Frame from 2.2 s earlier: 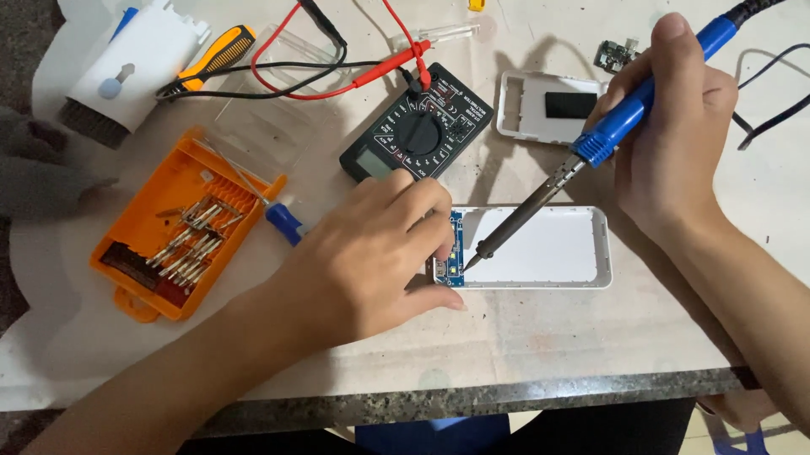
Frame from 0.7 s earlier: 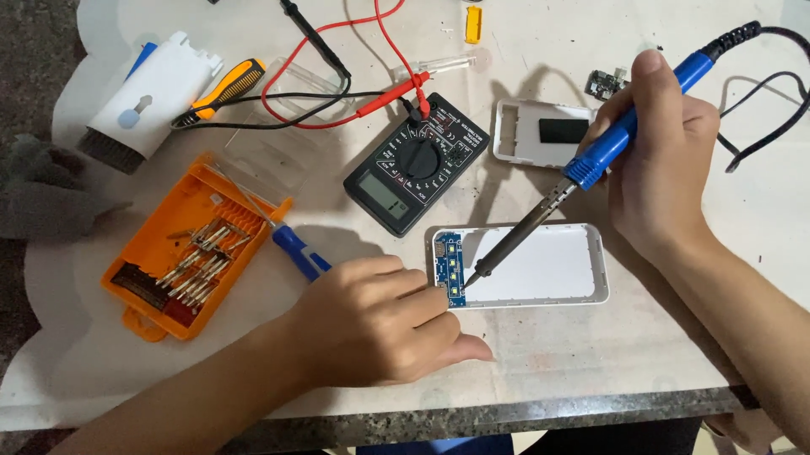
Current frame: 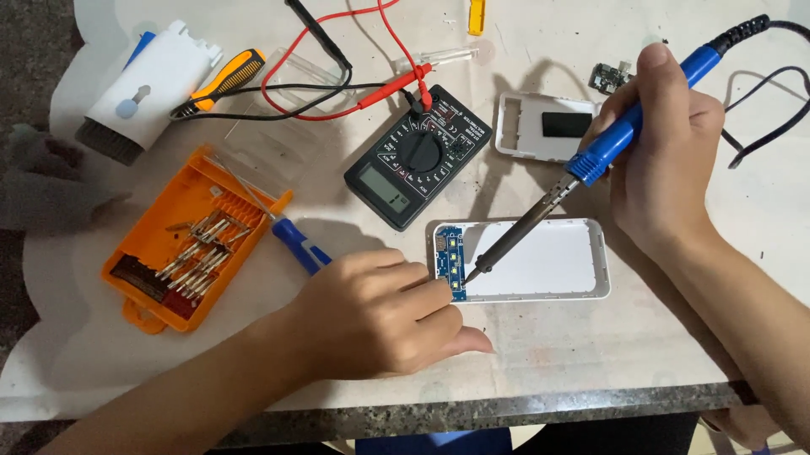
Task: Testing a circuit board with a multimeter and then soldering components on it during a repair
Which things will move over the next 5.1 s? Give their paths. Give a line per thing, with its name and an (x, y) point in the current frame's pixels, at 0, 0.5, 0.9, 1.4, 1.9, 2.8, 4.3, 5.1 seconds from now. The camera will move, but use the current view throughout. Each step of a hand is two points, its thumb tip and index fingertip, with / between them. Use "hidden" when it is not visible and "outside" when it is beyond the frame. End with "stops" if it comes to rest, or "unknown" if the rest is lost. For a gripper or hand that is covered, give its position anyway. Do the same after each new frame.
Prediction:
left hand: (501, 348)/(412, 336) (501, 345)/(412, 333) (502, 344)/(411, 335) (503, 341)/(411, 335) (500, 335)/(414, 331) (497, 331)/(415, 331) (494, 330)/(423, 329) (450, 306)/(406, 337)

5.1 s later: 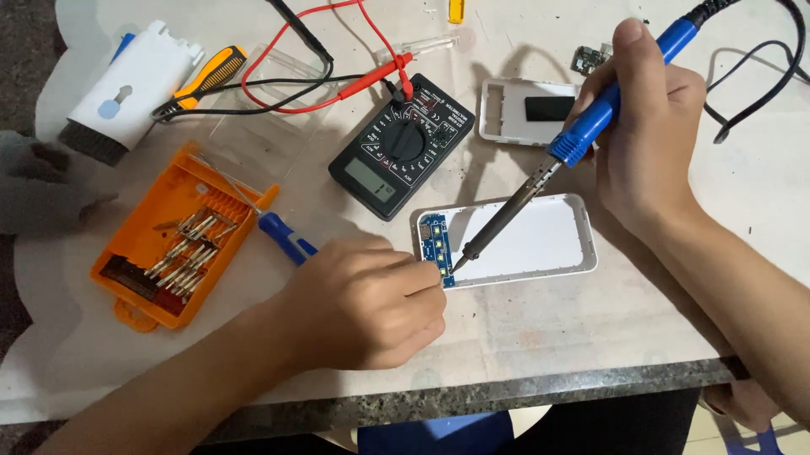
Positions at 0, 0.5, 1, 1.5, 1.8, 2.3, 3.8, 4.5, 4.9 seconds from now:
blue-handled soldering iron: (571, 145) (571, 143) (570, 143) (570, 145) (570, 143) (568, 144) (544, 138) (548, 135) (550, 132)
right hand: (630, 26)/(581, 119) (633, 24)/(585, 117) (631, 24)/(582, 116) (630, 26)/(586, 111) (632, 24)/(585, 114) (628, 28)/(579, 113) (563, 36)/(546, 122) (565, 29)/(553, 115) (574, 28)/(558, 109)

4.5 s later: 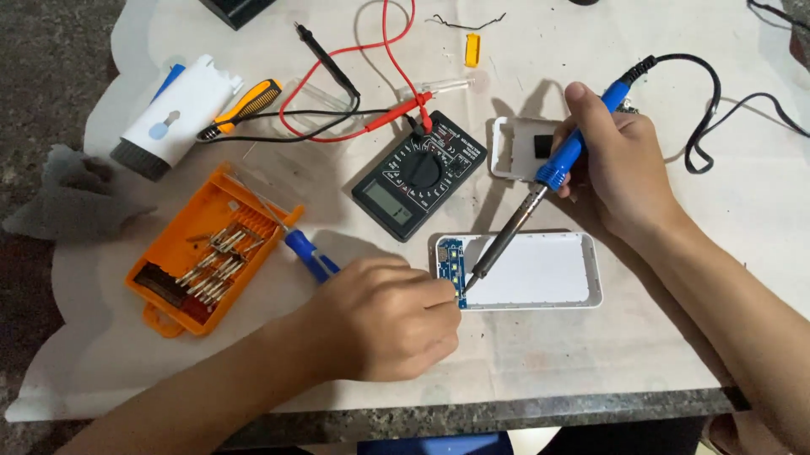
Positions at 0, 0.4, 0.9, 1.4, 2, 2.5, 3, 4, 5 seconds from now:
blue-handled soldering iron: (554, 173) (556, 171) (620, 130) (583, 70) (531, 122) (495, 120) (497, 124) (493, 128) (501, 135)
left hand: (454, 313)/(419, 336) (456, 319)/(418, 334) (427, 188)/(402, 174) (424, 180)/(420, 157) (420, 173)/(404, 157) (431, 177)/(435, 146) (408, 161)/(420, 177) (444, 139)/(431, 147) (416, 162)/(439, 160)
right hand: (570, 83)/(559, 155) (579, 82)/(564, 151) (687, 37)/(637, 100) (673, 53)/(622, 37) (479, 209)/(516, 180) (491, 195)/(480, 192) (490, 189)/(483, 187) (489, 200)/(467, 173) (489, 205)/(487, 200)

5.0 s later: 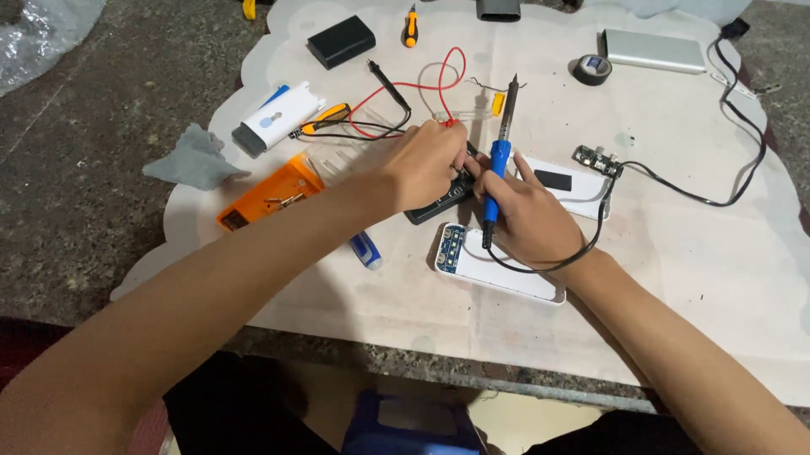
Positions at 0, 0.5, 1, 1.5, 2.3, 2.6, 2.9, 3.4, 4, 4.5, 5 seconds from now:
blue-handled soldering iron: (501, 155) (499, 157) (498, 156) (533, 149) (602, 139) (632, 113) (636, 114) (686, 117) (626, 184) (618, 239) (555, 263)
white case with blue circuit board: (499, 265) (499, 265) (499, 265) (499, 265) (499, 265) (499, 265) (498, 264) (473, 140) (496, 158) (496, 171) (499, 179)
black digital multimeter: (439, 185) (437, 182) (437, 182) (446, 153) stops
left hand: (437, 167)/(454, 168) (453, 174)/(450, 159) (434, 165)/(453, 162) (452, 182)/(442, 177) (418, 269)/(389, 258) (425, 304)/(455, 252) (438, 294)/(452, 256) (458, 213)/(448, 142) (448, 179)/(457, 165) (453, 176)/(452, 166) (454, 180)/(456, 175)
right hand: (487, 208)/(486, 202) (490, 207)/(485, 204) (498, 207)/(486, 203) (491, 197)/(508, 190) (662, 128)/(614, 174) (752, 113)/(651, 93) (730, 105)/(653, 87) (719, 106)/(698, 85) (709, 139)/(651, 177) (611, 210)/(629, 272) (612, 329)/(562, 274)

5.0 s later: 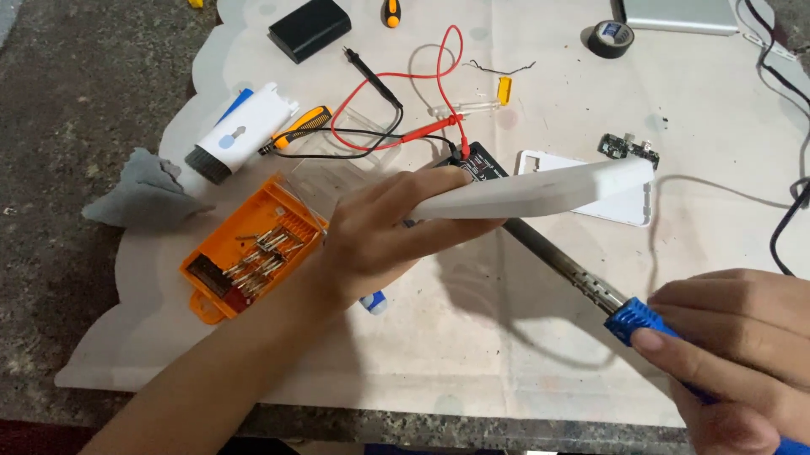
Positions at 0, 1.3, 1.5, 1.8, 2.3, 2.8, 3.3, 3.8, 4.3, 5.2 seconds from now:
blue-handled soldering iron: (633, 322) (642, 325) (646, 325) (654, 328) (663, 298) (650, 307) (646, 307) (712, 239) (748, 172) (655, 204)
white case with blue circuit board: (529, 193) (536, 184) (544, 197) (547, 216) (546, 222) (546, 200) (542, 194) (494, 147) (528, 229) (518, 244)
left hand: (478, 204)/(489, 210) (478, 202)/(509, 203) (477, 200)/(516, 213) (471, 200)/(528, 223) (462, 190)/(535, 227) (456, 188)/(530, 213) (467, 187)/(532, 202) (498, 257)/(472, 143) (524, 338)/(531, 230) (490, 321)/(504, 277)
right hand: (747, 438)/(641, 332) (768, 396)/(644, 346) (779, 390)/(653, 345) (804, 399)/(649, 346) (793, 291)/(663, 308) (806, 347)/(660, 320) (792, 341)/(657, 318) outside/(753, 244) outside/(792, 162) (699, 123)/(683, 191)

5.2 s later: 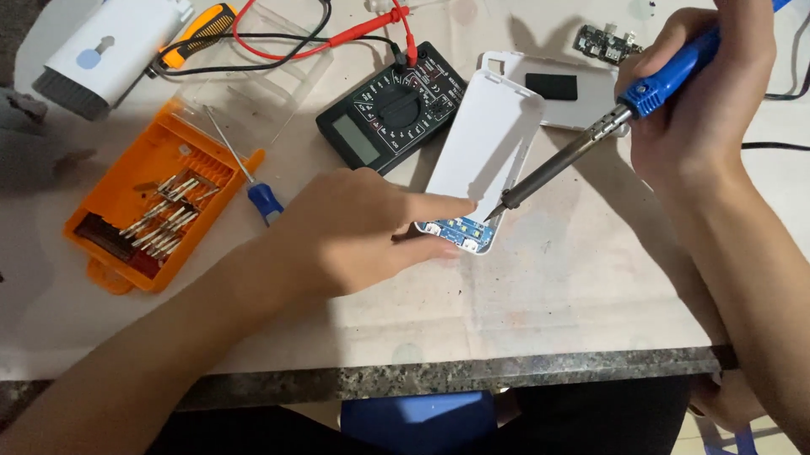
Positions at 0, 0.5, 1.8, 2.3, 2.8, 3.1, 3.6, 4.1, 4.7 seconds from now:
blue-handled soldering iron: (643, 97) (631, 105) (596, 119) (590, 114) (579, 111) (578, 110) (576, 110) (576, 110) (581, 107)
left hand: (453, 254)/(469, 203) (438, 251)/(467, 194) (437, 243)/(424, 204) (438, 241)/(427, 203) stops
right hand: outside/(677, 78) outside/(660, 83) outside/(611, 103) outside/(601, 94) (627, 4)/(578, 97) (626, 3)/(577, 93) (624, 3)/(578, 93) outside/(577, 94) outside/(577, 95)

